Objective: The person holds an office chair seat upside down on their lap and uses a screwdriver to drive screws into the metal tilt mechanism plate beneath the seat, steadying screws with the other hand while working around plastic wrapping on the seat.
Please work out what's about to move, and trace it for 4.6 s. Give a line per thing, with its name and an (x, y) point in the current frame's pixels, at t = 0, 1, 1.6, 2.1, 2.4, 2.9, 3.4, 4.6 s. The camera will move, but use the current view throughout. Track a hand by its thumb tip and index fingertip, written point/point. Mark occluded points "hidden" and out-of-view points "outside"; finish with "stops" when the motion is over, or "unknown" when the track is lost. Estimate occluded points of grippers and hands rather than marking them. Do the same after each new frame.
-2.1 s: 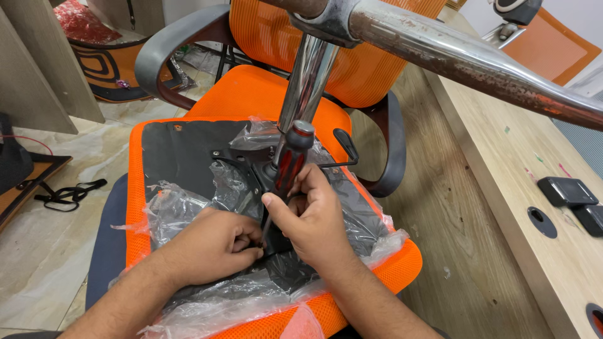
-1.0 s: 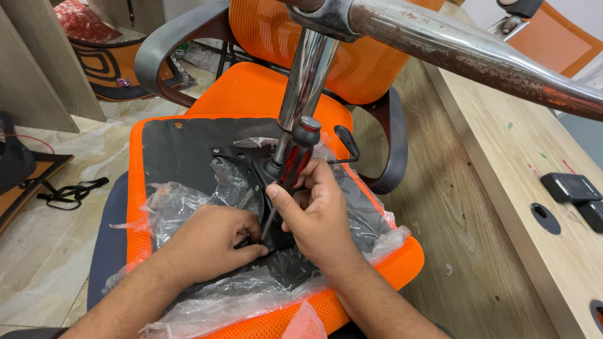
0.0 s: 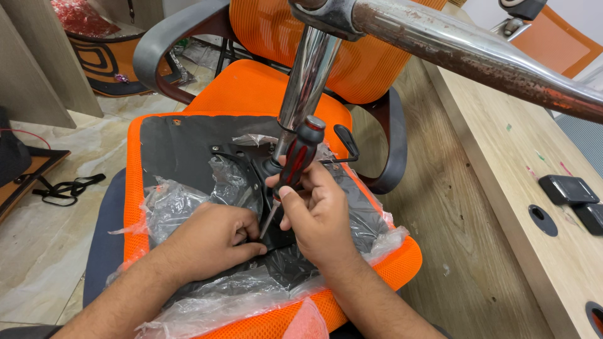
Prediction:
red and black screwdriver: (294, 163) (303, 172) (292, 162) (296, 166) (289, 168) (297, 174) (306, 180) (299, 180)
right hand: (283, 192)/(283, 164) (286, 179)/(297, 144) (271, 160)/(298, 128) (277, 147)/(295, 132) (284, 137)/(284, 116) (292, 156)/(304, 142) (302, 158)/(308, 153) (290, 149)/(320, 146)

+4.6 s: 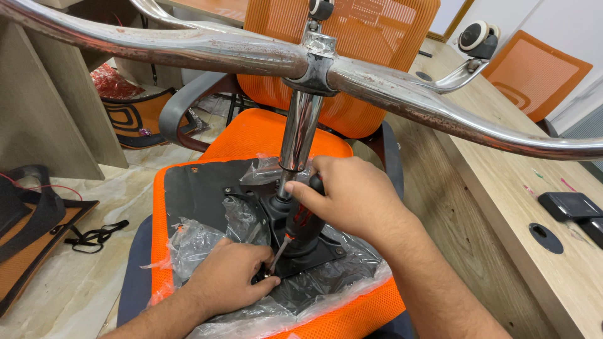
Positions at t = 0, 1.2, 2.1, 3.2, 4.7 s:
right hand: (292, 190)/(318, 185) (305, 188)/(332, 191) (301, 219)/(299, 205) (280, 184)/(290, 187) (295, 222)/(310, 170)

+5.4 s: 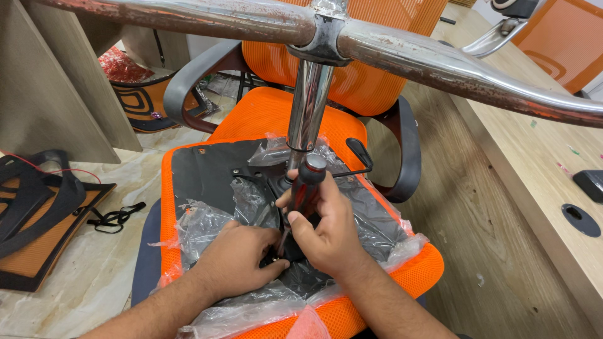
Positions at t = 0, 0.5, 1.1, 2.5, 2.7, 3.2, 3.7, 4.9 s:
red and black screwdriver: (302, 193) (299, 191) (294, 189) (284, 187) (285, 189) (290, 189) (292, 190) (299, 197)
right hand: (293, 213)/(295, 171) (275, 207)/(293, 176) (270, 212)/(286, 175) (279, 219)/(275, 192) (267, 218)/(291, 199) (283, 217)/(283, 184) (277, 218)/(275, 193) (289, 225)/(276, 194)

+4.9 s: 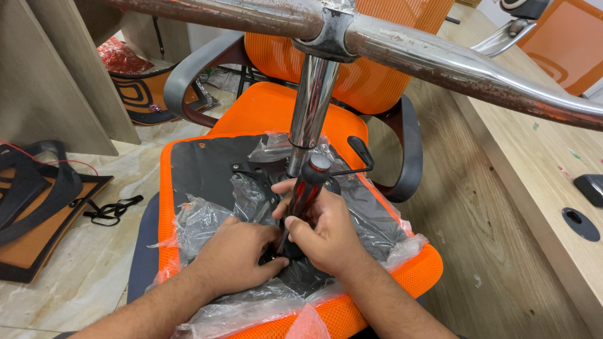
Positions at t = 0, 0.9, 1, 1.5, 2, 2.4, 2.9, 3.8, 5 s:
red and black screwdriver: (302, 194) (295, 184) (287, 183) (298, 183) (302, 192) (293, 184) (303, 190) (306, 188) (298, 188)
right hand: (292, 221)/(279, 190) (282, 210)/(278, 188) (274, 213)/(277, 197) (284, 208)/(284, 184) (275, 212)/(291, 192) (274, 210)/(279, 190) (288, 217)/(280, 179) (280, 206)/(289, 197) (277, 214)/(282, 196)

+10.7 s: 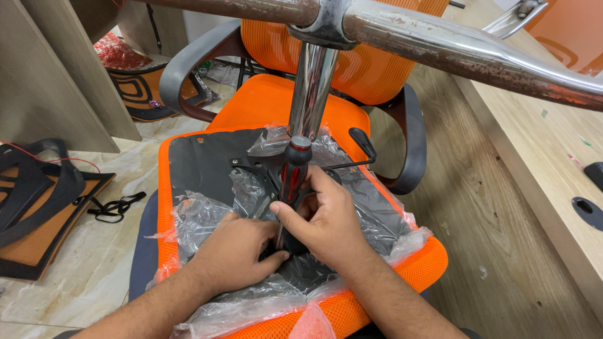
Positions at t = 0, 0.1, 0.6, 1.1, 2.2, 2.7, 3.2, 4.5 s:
red and black screwdriver: (291, 179) (291, 178) (299, 178) (297, 177) (305, 185) (311, 188) (314, 186) (317, 185)
left hand: (283, 261)/(274, 251) (283, 261)/(273, 250) (272, 254)/(269, 251) (285, 254)/(269, 249) (287, 239)/(288, 235) (288, 240)/(287, 237) (290, 240)/(285, 235) (294, 242)/(279, 238)
right hand: (276, 209)/(288, 186) (275, 209)/(290, 175) (288, 205)/(301, 163) (287, 205)/(305, 154) (285, 208)/(293, 195) (285, 208)/(294, 190) (287, 206)/(296, 182) (290, 200)/(306, 169)

